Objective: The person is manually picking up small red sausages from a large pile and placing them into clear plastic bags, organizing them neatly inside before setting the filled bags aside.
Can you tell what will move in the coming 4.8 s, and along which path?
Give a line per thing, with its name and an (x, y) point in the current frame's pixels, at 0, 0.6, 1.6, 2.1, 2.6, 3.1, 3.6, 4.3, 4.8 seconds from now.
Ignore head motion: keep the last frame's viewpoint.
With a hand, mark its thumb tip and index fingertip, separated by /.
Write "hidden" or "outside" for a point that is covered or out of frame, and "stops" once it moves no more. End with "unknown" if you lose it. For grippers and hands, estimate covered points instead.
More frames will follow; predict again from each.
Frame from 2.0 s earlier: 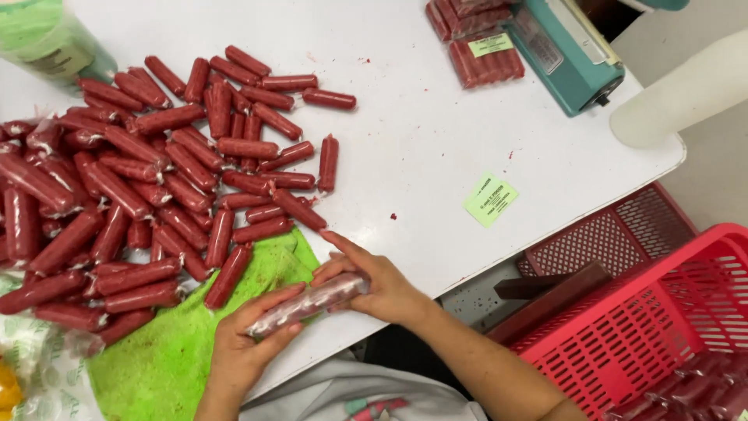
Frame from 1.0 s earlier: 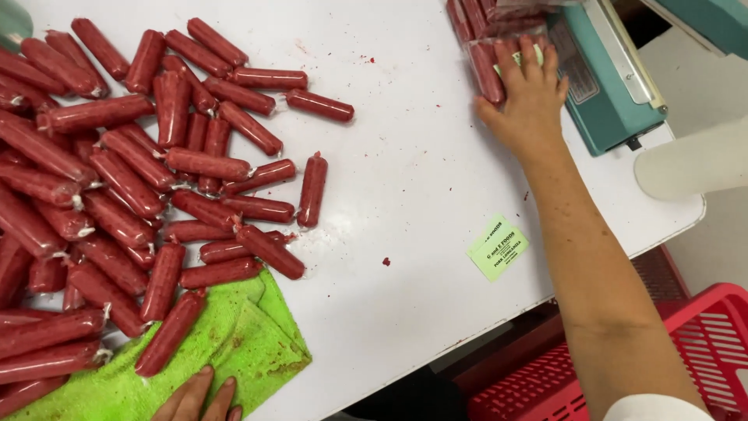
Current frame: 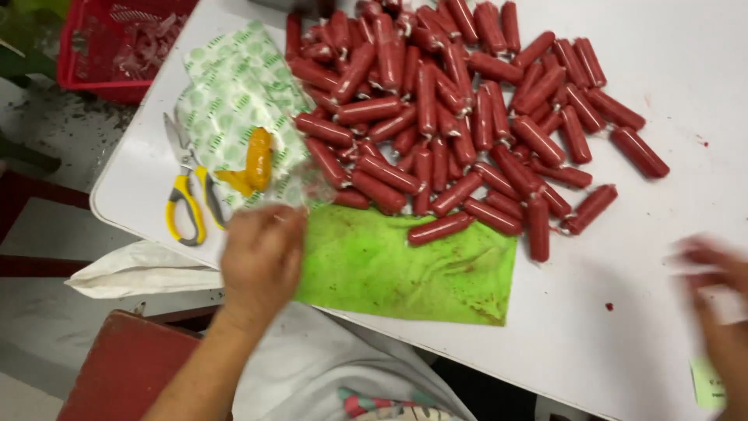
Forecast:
clear plastic bag: hidden hidden (589, 326) (578, 321) (584, 314) (597, 319) (592, 313) (595, 317) (605, 319)
red sausage: (439, 228) (439, 228) (439, 228) (450, 233) (445, 280) (445, 280) (445, 280) (436, 267) (428, 256)
red sausage: (456, 193) (456, 193) (456, 193) (456, 193) (462, 193) (417, 251) hidden hidden (426, 260)
red sausage: (492, 216) (492, 216) (492, 216) (492, 216) (492, 216) (492, 216) (500, 225) (418, 245) hidden
left hand: (309, 232)/(314, 212) (264, 175)/(260, 174) (538, 357)/(546, 328) (498, 284)/(489, 247) (456, 230)/(456, 205) (427, 262)/(432, 239) (495, 228)/(510, 221) (450, 300)/(469, 282) (442, 282)/(458, 246)

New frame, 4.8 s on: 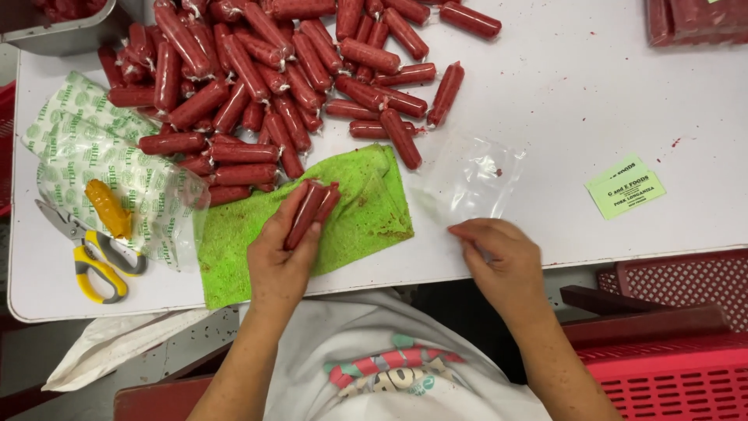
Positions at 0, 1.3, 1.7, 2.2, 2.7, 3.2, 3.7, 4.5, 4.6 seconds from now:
clear plastic bag: (473, 187) (511, 179) (515, 176) (519, 173) (512, 177) (468, 200) (421, 226) (367, 231) (368, 231)
red sausage: (324, 208) hidden (291, 205) stops
red sausage: (400, 138) (400, 138) (358, 166) hidden hidden hidden hidden hidden hidden
red sausage: (445, 94) (445, 94) (445, 94) (444, 91) (354, 180) (298, 207) (366, 270) (373, 222) (371, 221)
left hand: (319, 225)/(306, 187) (396, 158)/(374, 134) (364, 188)/(357, 153) (445, 110)/(448, 72) (370, 192)/(374, 166) (314, 243)/(305, 199) (378, 299)/(367, 250) (366, 295)/(371, 228) (366, 291)/(366, 223)
right hand: (465, 238)/(452, 231) (484, 223)/(465, 217) (488, 221)/(471, 214) (482, 221)/(472, 216) (480, 225)/(461, 219) (568, 222)/(583, 160) (398, 281)/(367, 235) (362, 284)/(332, 242) (348, 289)/(316, 250)

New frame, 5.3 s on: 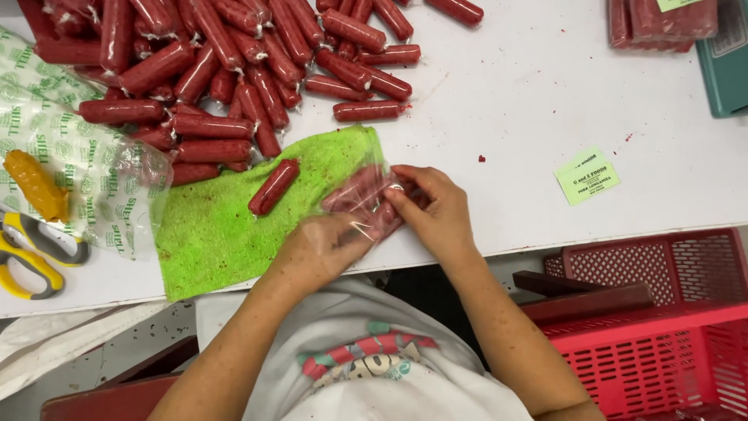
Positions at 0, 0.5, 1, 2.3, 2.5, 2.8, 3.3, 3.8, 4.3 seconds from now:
clear plastic bag: (356, 208) (350, 206) (339, 212) (348, 204) (364, 186) (361, 185) (359, 222) (355, 219) (369, 206)
red sausage: (353, 189) (340, 180) (334, 181) hidden hidden hidden hidden hidden hidden
red sausage: (368, 111) (368, 111) (374, 114) (340, 222) hidden hidden hidden hidden hidden
left hand: (373, 234)/(367, 229) (348, 244)/(359, 211) (225, 258)/(235, 226) (324, 239)/(320, 231) (368, 206)/(361, 203) (320, 219)/(294, 206) (344, 286)/(333, 295) (345, 246)/(345, 224) (369, 222)/(349, 208)
right hand: (387, 193)/(396, 166) (377, 196)/(378, 180) (392, 122)/(376, 93) (396, 149)/(365, 124) (377, 146)/(348, 109) (340, 257)/(333, 196) (337, 249)/(336, 229) (397, 269)/(386, 264) (370, 271)/(365, 265)

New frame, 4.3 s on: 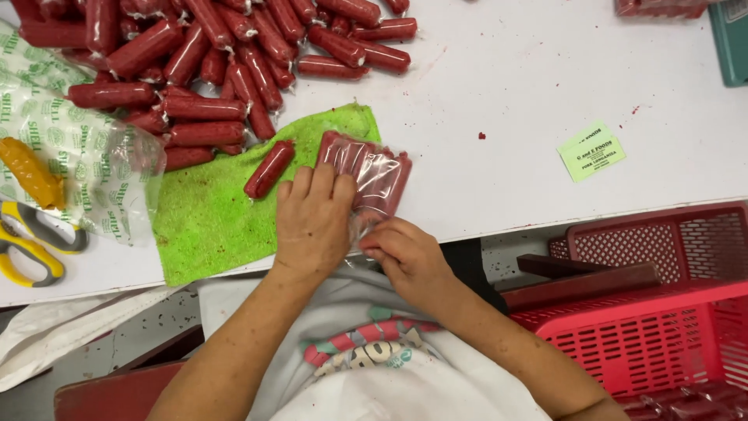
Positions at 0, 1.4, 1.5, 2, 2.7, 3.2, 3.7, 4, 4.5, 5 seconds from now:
clear plastic bag: (362, 187) (351, 180) (350, 182) (354, 181) (354, 181) (354, 181) (354, 181) (347, 183) (377, 182) (366, 184)
green paper label: (593, 154) (593, 154) (593, 154) (586, 160) (569, 182) (561, 183) (420, 224) (252, 190) (369, 182) (389, 178)
left hand: (362, 204)/(341, 189) (250, 122)/(246, 117) (259, 158)/(248, 139) (247, 168)/(238, 146) (460, 238)/(456, 208) (443, 261)/(447, 240) (403, 231)/(396, 223) (238, 193)/(238, 192) (359, 183)/(357, 181) (339, 246)/(328, 229)
right hand: (364, 253)/(358, 247) (372, 199)/(387, 142) (380, 204)/(394, 150) (565, 173)/(609, 148) (532, 194)/(588, 157) (542, 200)/(554, 173) (426, 266)/(459, 179) (389, 241)/(386, 130) (400, 232)/(379, 127) (347, 137)/(336, 126)

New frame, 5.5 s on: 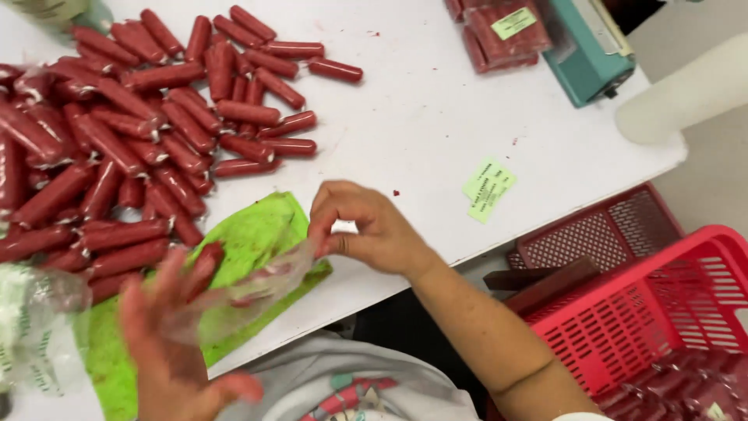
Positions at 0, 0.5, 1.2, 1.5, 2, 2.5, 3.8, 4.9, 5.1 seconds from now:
clear plastic bag: (257, 290) (297, 267) (352, 195) (516, 14) (507, 5) hidden hidden hidden hidden
clear plastic bag: hidden hidden hidden hidden hidden hidden (349, 240) (351, 225) (342, 221)
green paper label: hidden hidden (348, 204) (516, 7) outside hidden hidden hidden hidden
red sausage: hidden hidden hidden hidden hidden (133, 253) (133, 253) (138, 235) (139, 231)
left hand: (257, 386)/(152, 289) (280, 285)/(200, 256) (284, 290)/(240, 237) (280, 308)/(267, 285) (279, 291)/(283, 273) (40, 352)/outside (295, 263)/(272, 266) (143, 248)/(141, 226) (135, 259)/(124, 252)
right hand: (312, 247)/(312, 243) (333, 232)/(336, 175) (372, 181)/(410, 113) outside (504, 1)/outside (314, 219)/(294, 204) (322, 254)/(318, 206) (355, 284)/(334, 284) (339, 286)/(325, 274)

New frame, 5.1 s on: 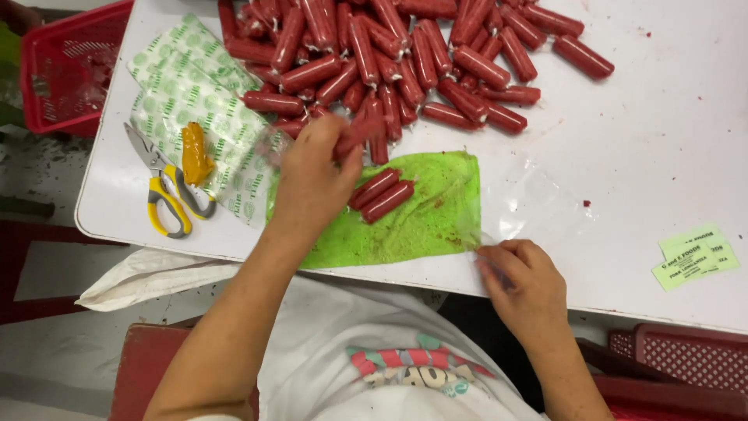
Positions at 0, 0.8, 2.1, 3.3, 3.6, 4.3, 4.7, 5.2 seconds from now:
clear plastic bag: (526, 213) (541, 209) (544, 224) (463, 213) (435, 212) (415, 238) (393, 225) (396, 227)
red sausage: (354, 136) (376, 197) hidden hidden hidden hidden hidden hidden
red sausage: (273, 103) (276, 102) (463, 280) (442, 203) (438, 195) (414, 218) (402, 191) (404, 194)
left hand: (355, 157)/(352, 148) (300, 114)/(291, 104) (457, 305)/(475, 259) (428, 253)/(431, 204) (411, 235)/(425, 195) (412, 272)/(421, 264) (337, 234)/(354, 231) (353, 166)/(362, 145)
right hand: (487, 270)/(481, 252) (508, 263)/(491, 245) (512, 293)/(485, 227) (442, 273)/(417, 225) (426, 259)/(394, 250) (440, 222)/(444, 202) (438, 220)/(434, 192) (439, 224)/(452, 189)

